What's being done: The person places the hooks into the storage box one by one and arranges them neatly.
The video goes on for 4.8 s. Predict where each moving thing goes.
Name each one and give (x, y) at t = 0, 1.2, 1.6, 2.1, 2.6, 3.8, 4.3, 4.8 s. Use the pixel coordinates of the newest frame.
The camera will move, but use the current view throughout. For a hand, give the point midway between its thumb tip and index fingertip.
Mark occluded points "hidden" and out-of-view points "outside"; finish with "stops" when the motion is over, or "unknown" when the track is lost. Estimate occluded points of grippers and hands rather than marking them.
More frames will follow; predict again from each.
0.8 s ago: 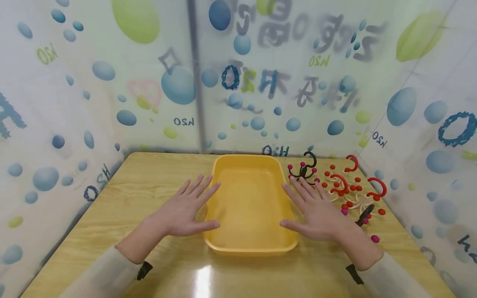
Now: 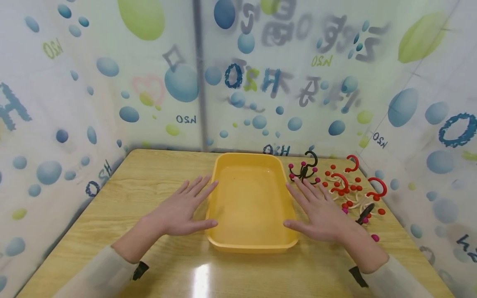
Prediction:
black multi-prong hook with pink tips: (361, 219) (361, 219) (357, 225) (352, 226) (331, 217) (258, 178) (242, 175) (235, 171)
left hand: (212, 202) (204, 212) unknown
right hand: (283, 203) (355, 194) (366, 205) (362, 209) (343, 197) (260, 161) (242, 159) (238, 155)

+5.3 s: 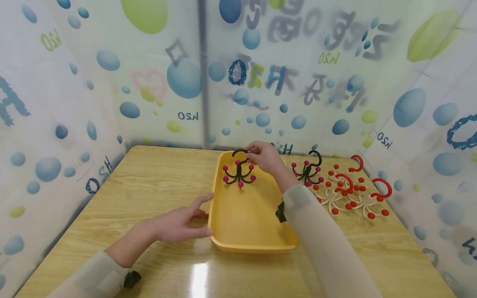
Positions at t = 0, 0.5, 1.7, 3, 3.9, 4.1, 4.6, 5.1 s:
red and white multi-prong hook: (335, 194) (335, 194) (335, 194) (336, 195) (322, 196) (313, 190) (281, 176) (269, 169)
right hand: (242, 153) (256, 150) (351, 176) (344, 182) (329, 176) (321, 168) (288, 159) (273, 153)

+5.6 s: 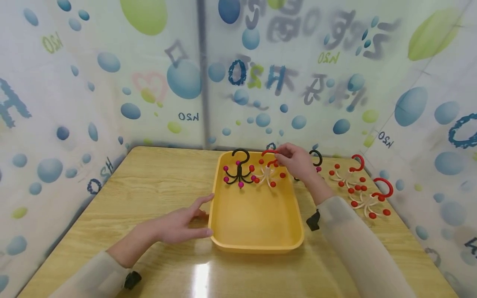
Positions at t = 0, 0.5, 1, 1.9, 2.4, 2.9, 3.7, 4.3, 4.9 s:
red and white multi-prong hook: (371, 200) (371, 200) (371, 200) (371, 200) (371, 200) (372, 201) (377, 204) (353, 197) (312, 192)
right hand: (271, 155) (272, 156) (275, 156) (325, 160) (374, 172) (385, 184) (389, 185) (364, 179) (321, 170)

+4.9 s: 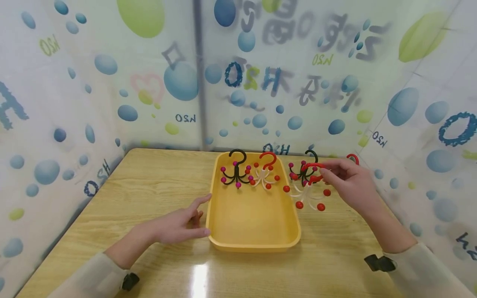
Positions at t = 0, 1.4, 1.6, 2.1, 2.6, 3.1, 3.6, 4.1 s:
red and white multi-prong hook: (308, 190) (241, 193) stops
right hand: (316, 169) (244, 178) (242, 178) (239, 177) (251, 176) (282, 176) (318, 176) (348, 168)

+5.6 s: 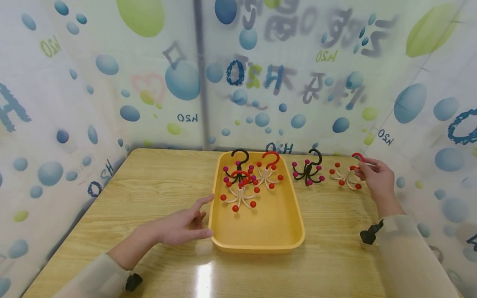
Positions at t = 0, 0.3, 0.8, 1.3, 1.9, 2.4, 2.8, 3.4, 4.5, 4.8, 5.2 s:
red and white multi-prong hook: (349, 174) (352, 177) (356, 184) (329, 188) (289, 187) (274, 188) (269, 191) stops
right hand: (356, 161) (361, 164) (366, 167) (342, 169) (298, 167) (280, 169) (274, 174) (275, 177) (283, 177) (291, 180) (301, 180)

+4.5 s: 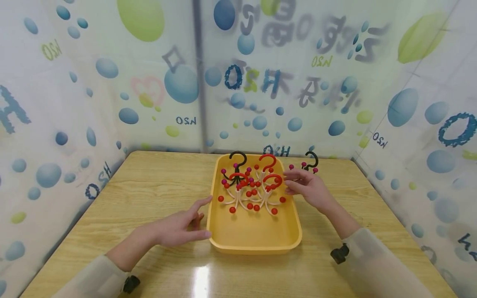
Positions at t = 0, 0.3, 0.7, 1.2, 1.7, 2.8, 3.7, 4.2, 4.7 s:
black multi-prong hook with pink tips: (308, 165) (308, 165) (308, 165) (308, 165) (304, 169) (312, 183) (310, 203) (279, 210) (264, 213)
right hand: (281, 179) (288, 182) (298, 182) (315, 163) (313, 157) (322, 169) (331, 182) (297, 190) (273, 195)

